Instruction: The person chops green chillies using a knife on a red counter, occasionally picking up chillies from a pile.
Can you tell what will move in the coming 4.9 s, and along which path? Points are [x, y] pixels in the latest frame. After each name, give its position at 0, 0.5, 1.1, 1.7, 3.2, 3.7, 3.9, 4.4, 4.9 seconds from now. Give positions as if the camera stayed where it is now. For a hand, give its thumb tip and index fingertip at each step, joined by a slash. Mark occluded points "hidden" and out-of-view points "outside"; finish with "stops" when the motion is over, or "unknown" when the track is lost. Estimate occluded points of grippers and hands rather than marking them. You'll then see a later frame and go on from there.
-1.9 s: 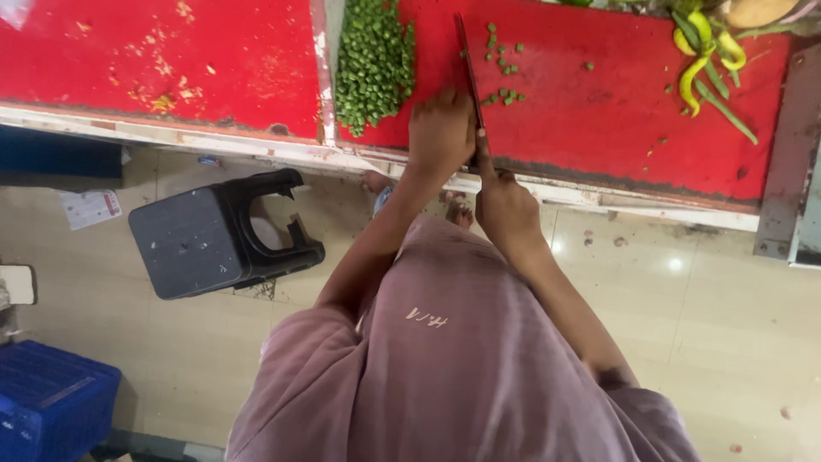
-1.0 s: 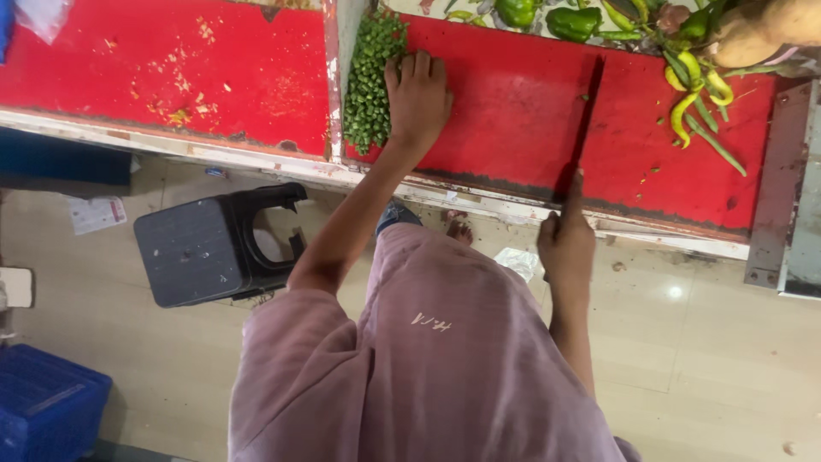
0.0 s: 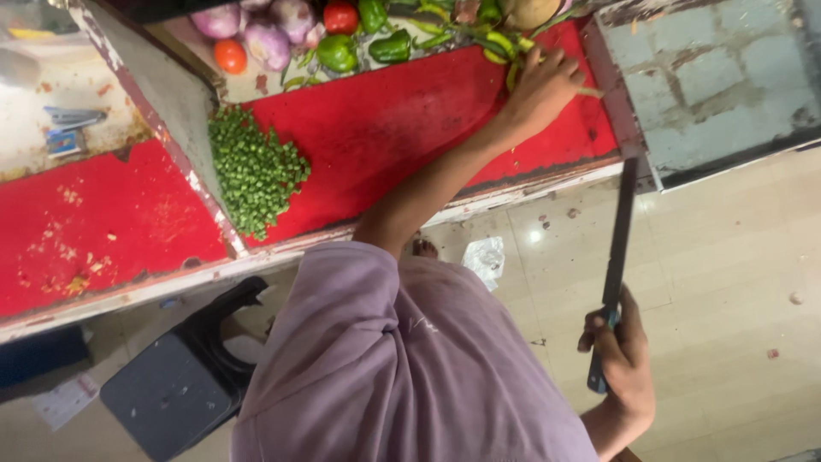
long knife with blue handle: [614, 272] [513, 210] [394, 208] [392, 221] [363, 182] [362, 197] [366, 200] [351, 185] [351, 181]
long thin green bean pod: [580, 90] [372, 179] [357, 185] hidden hidden hidden hidden hidden hidden
left hand: [572, 84]/[576, 78] [361, 191]/[374, 179] [371, 175]/[372, 169] [371, 174]/[373, 169] [350, 183]/[356, 173] [351, 187]/[351, 176] [349, 195]/[350, 185] [345, 193]/[347, 178] [348, 179]/[347, 177]
right hand: [597, 325]/[610, 280] [516, 251]/[515, 222] [417, 251]/[411, 213] [408, 264]/[402, 224] [385, 221]/[382, 186] [379, 231]/[374, 196] [383, 232]/[377, 197] [371, 221]/[365, 188] [374, 219]/[370, 186]

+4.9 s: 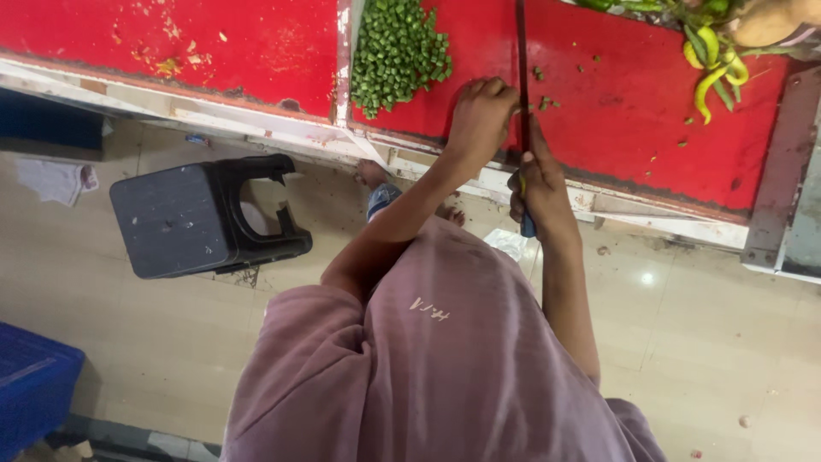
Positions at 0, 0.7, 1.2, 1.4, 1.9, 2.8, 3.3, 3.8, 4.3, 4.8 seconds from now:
long knife with blue handle: [525, 109] [524, 153] [517, 137] [517, 99] [511, 111] [500, 141] [518, 113] [636, 140] [462, 129] [455, 119]
heap of chopped green pieces: [396, 54] [396, 54] [396, 54] [396, 54] [396, 54] [396, 54] [396, 54] [406, 42] [369, 54] [390, 56]
left hand: [513, 106]/[515, 103] [497, 111]/[511, 102] [495, 110]/[502, 105] [493, 104]/[498, 99] [498, 102]/[493, 101] [487, 101]/[485, 97] [503, 147]/[488, 141] [511, 49]/[525, 30] [416, 48]/[412, 29] [309, 85]/[303, 76]
right hand: [529, 159]/[535, 124] [526, 195]/[534, 158] [519, 178]/[524, 141] [521, 141]/[529, 106] [518, 155]/[523, 119] [505, 189]/[509, 152] [521, 164]/[526, 123] [615, 195]/[640, 156] [462, 179]/[469, 129] [457, 167]/[469, 122]

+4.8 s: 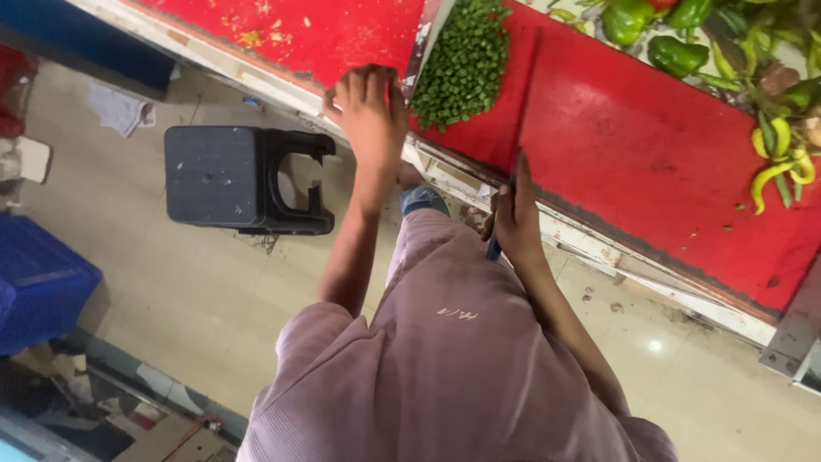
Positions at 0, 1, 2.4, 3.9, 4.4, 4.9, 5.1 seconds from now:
long knife with blue handle: [517, 144] [733, 314] [584, 218] [595, 156] [574, 173] [581, 164] [585, 152]
left hand: [395, 81]/[392, 72] [802, 142]/outside [593, 161]/[602, 148] [573, 152]/[589, 145] [573, 146]/[582, 140] [565, 148]/[585, 138] [564, 148]/[582, 140]
right hand: [508, 188]/[529, 150] [687, 339]/[718, 321] [554, 271]/[592, 226] [568, 206]/[604, 158] [544, 224]/[585, 178] [546, 225]/[584, 181] [558, 205]/[596, 154]

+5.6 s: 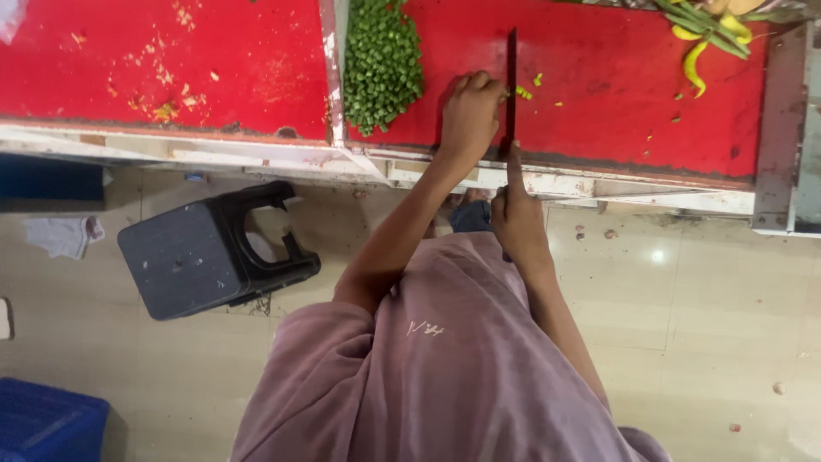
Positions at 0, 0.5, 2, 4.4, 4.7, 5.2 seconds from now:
long knife with blue handle: [511, 133] [508, 129] [495, 106] [642, 172] [634, 173] [558, 154]
light green chilli: [511, 91] [508, 88] [501, 95] [445, 72] stops
curved yellow-green chilli: [690, 67] [690, 67] [690, 67] [777, 55] [735, 53] [555, 109]
left hand: [494, 104]/[502, 95] [489, 101]/[497, 91] [481, 107]/[484, 98] [758, 64]/[764, 54] [679, 79]/[683, 69] [526, 124]/[532, 111]
right hand: [505, 190]/[519, 135] [501, 191]/[513, 135] [494, 165]/[503, 106] [607, 232]/[643, 183] [599, 235]/[634, 189] [552, 218]/[569, 162]

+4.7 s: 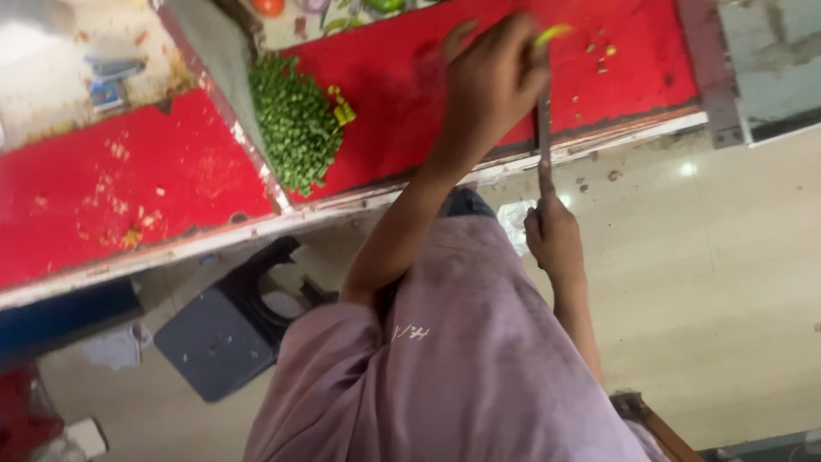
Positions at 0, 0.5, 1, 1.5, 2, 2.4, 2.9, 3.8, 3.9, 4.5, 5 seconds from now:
long knife with blue handle: [544, 151] [457, 162] [435, 163] [452, 135] [426, 146] [452, 131] [438, 133] [417, 139] [441, 130] [415, 148] [429, 137]
curved yellow-green chilli: [544, 37] [424, 130] [416, 132] [412, 129] [408, 133] [405, 138] [403, 137] [399, 135] stops
left hand: [532, 61]/[527, 54] [425, 139]/[425, 126] [423, 132]/[421, 128] [417, 134]/[423, 128] [415, 137]/[416, 134] [415, 137]/[416, 132] [412, 137]/[413, 133] [404, 134]/[406, 132] stops
right hand: [534, 220]/[548, 167] [474, 222]/[469, 166] [449, 210]/[447, 170] [464, 168]/[464, 130] [442, 187]/[437, 151] [453, 165]/[452, 128] [441, 163]/[438, 127] [433, 174]/[428, 141] [444, 162]/[439, 120] [443, 181]/[429, 141] [439, 175]/[435, 142]

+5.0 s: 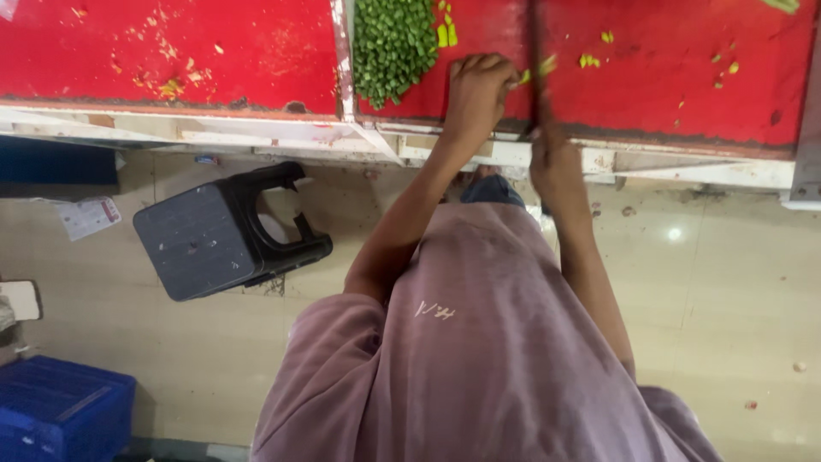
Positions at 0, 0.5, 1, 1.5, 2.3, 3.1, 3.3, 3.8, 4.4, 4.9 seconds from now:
long knife with blue handle: [538, 92] [530, 88] [549, 86] [517, 93] [539, 80] [525, 79] [510, 91] [529, 75] [510, 86] [532, 79]
curved yellow-green chilli: [520, 78] [517, 78] [516, 77] [516, 71] [512, 73] [512, 72] [510, 76] [513, 64] [509, 81] [505, 96]
left hand: [506, 84]/[512, 83] [506, 78]/[512, 77] [506, 82]/[505, 79] [497, 82]/[505, 77] [498, 79]/[503, 76] [491, 82]/[500, 72] [493, 80]/[502, 73] [490, 79]/[497, 74] [491, 84]/[497, 74] [494, 97]/[497, 93]
right hand: [533, 136]/[539, 101] [536, 125]/[545, 86] [539, 120]/[544, 78] [521, 131]/[525, 97] [542, 125]/[550, 91] [519, 124]/[525, 88] [512, 127]/[517, 89] [533, 121]/[539, 86] [507, 123]/[511, 83] [533, 120]/[545, 77]

